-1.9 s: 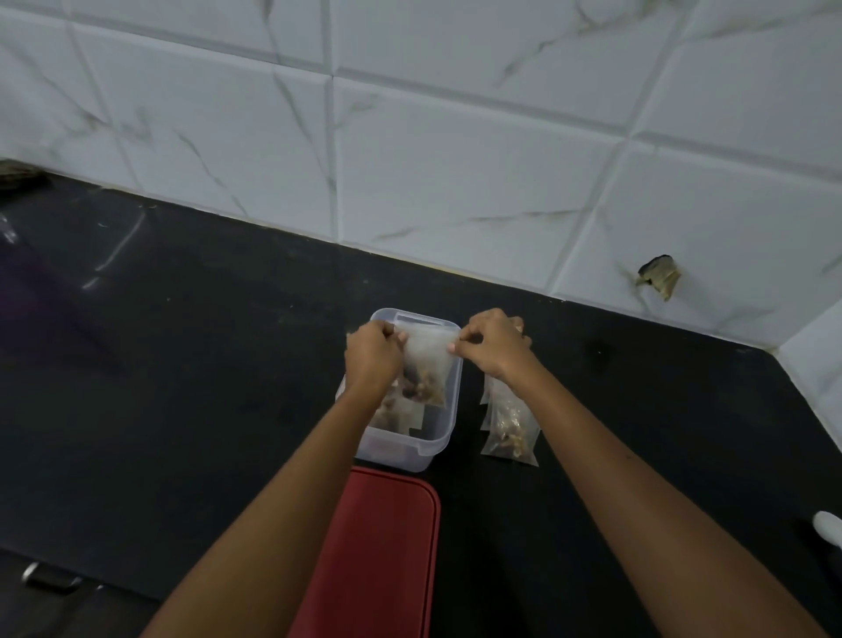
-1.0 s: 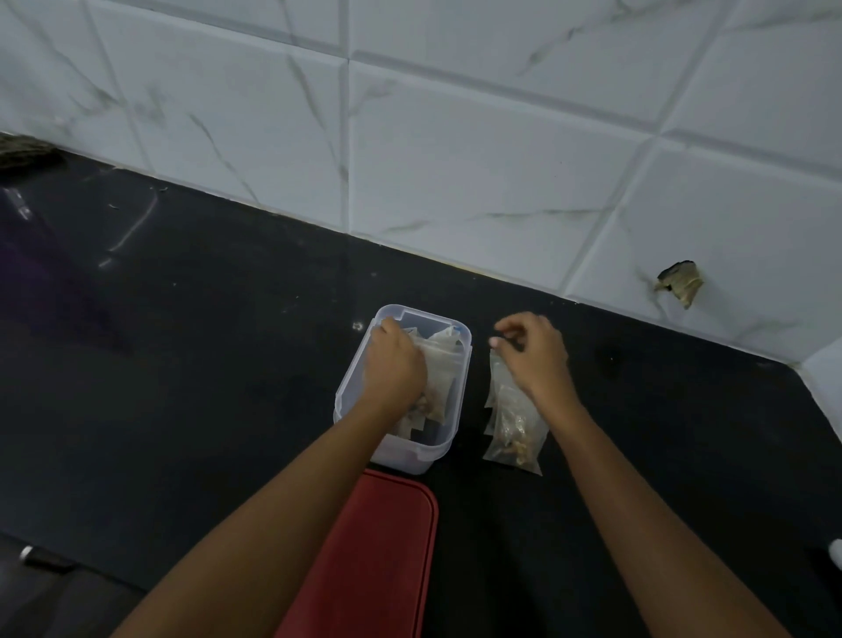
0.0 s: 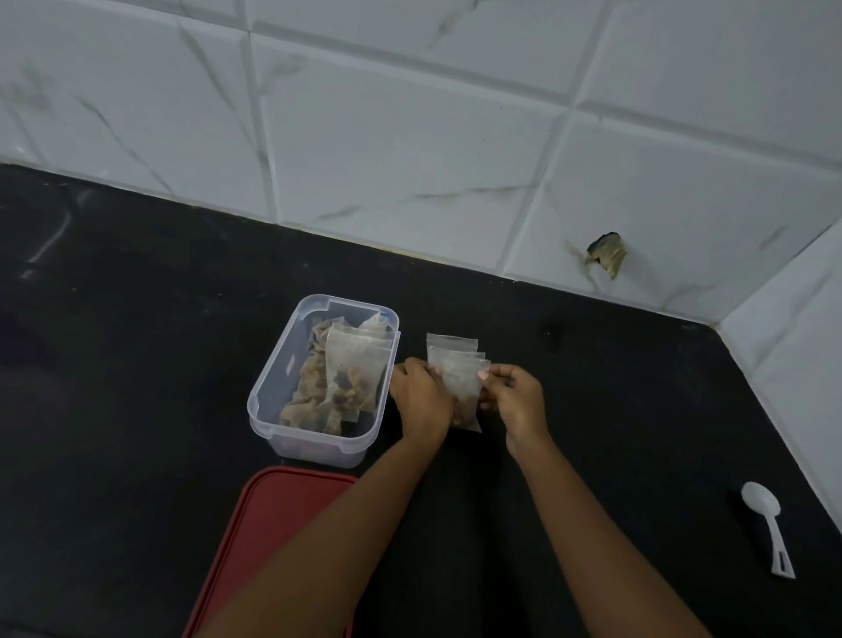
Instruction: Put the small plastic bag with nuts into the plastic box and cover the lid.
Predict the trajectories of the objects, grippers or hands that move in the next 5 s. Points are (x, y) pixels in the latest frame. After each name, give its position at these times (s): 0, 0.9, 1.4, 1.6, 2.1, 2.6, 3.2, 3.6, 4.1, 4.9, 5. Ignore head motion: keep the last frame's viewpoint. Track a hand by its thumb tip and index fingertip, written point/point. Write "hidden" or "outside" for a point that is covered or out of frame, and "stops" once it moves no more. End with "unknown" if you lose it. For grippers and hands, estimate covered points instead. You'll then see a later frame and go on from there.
small plastic bag of nuts: (462, 391) (439, 327) (348, 368) (350, 366) (349, 382) (344, 386) (344, 386) (344, 386) hidden hidden hidden
small plastic bag of nuts: (450, 349) (450, 349) (450, 349) (450, 349) (450, 349) (450, 367) (456, 364) (462, 352) (348, 362) (339, 385) (339, 385)
red plastic lid: (270, 546) (270, 546) (270, 546) (270, 546) (270, 546) (270, 546) (270, 546) (270, 546) (270, 546) (270, 546) (268, 606)
left hand: (434, 367)/(428, 367) (401, 289)/(404, 288) (321, 343)/(325, 340) (357, 373)/(338, 331) (358, 404)/(331, 333) (449, 346)/(436, 316) (437, 336)/(435, 335) (441, 312)/(442, 311) (334, 317)/(338, 327) (229, 426)/(228, 404) (228, 478)/(229, 456)
right hand: (482, 373)/(482, 369) (465, 317)/(460, 316) (378, 352)/(385, 352) (376, 351)/(390, 330) (363, 375)/(360, 358) (478, 349)/(471, 339) (466, 340)/(464, 341) (485, 320)/(481, 319) (379, 328)/(376, 325) (387, 483)/(366, 475) (388, 521)/(353, 501)

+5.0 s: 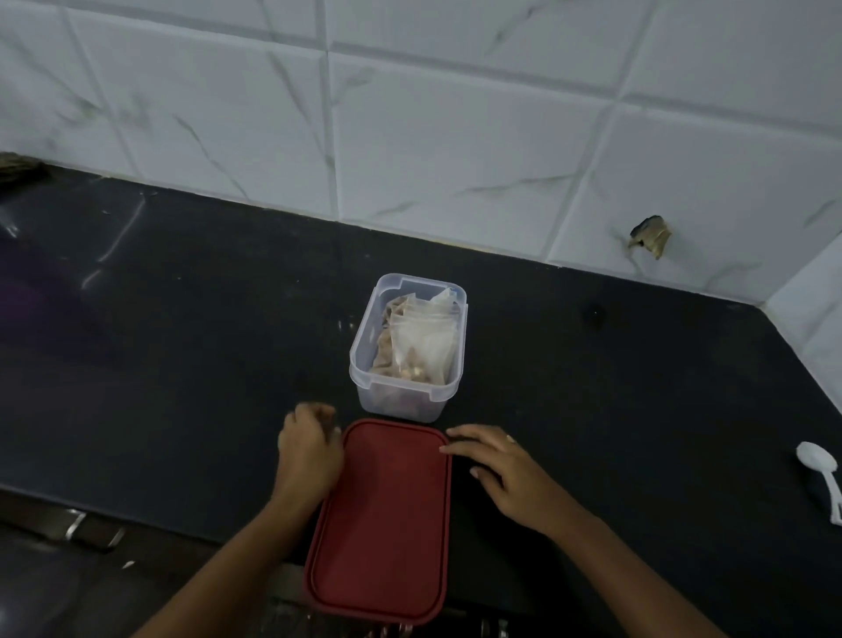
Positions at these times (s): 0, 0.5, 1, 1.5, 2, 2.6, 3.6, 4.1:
red plastic lid: (384, 518) (393, 501) (419, 327) (413, 334) (476, 356) (523, 367) stops
clear plastic box: (409, 349) (409, 349) (409, 349) (409, 349) (468, 423) (518, 437) stops
left hand: (330, 426)/(328, 408) (322, 456)/(347, 445) (347, 336)/(363, 336) (361, 328)/(358, 321) (428, 349)/(428, 338) (488, 326)/(465, 332) (486, 345)/(452, 357) (485, 346)/(473, 364)
right hand: (469, 464)/(437, 447) (459, 468)/(436, 443) (479, 367)/(465, 356) (464, 345)/(457, 353) (528, 369)/(512, 364) (589, 351)/(585, 342) (580, 357)/(572, 360) (581, 368)/(568, 359)

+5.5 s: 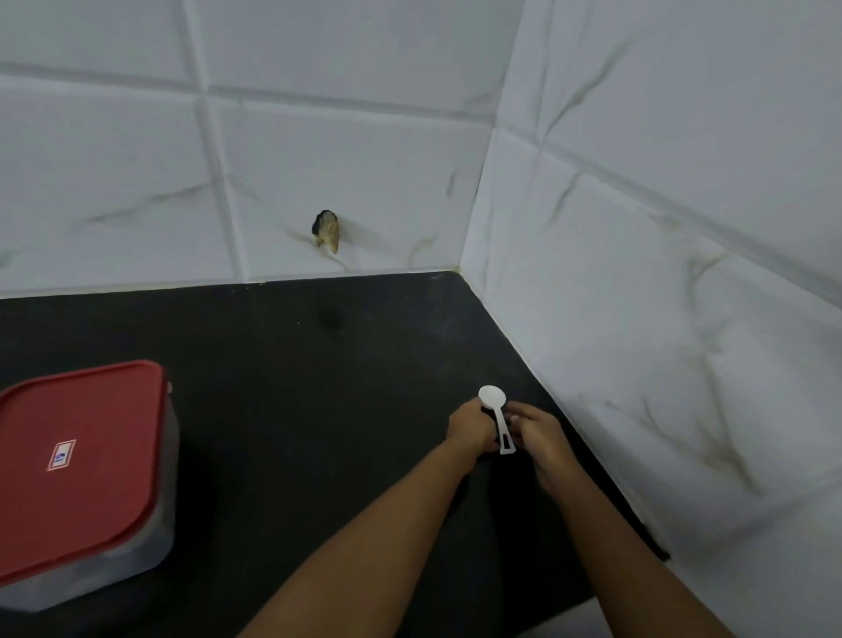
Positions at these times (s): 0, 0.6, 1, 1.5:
white plastic measuring spoon: (499, 416) (327, 408) (221, 430) (209, 436)
left hand: (488, 419)/(502, 415) (316, 405)/(317, 389) (233, 423)/(229, 440) (228, 418)/(203, 444)
right hand: (507, 425)/(496, 411) (329, 427)/(321, 402) (231, 445)/(223, 442) (237, 439)/(218, 461)

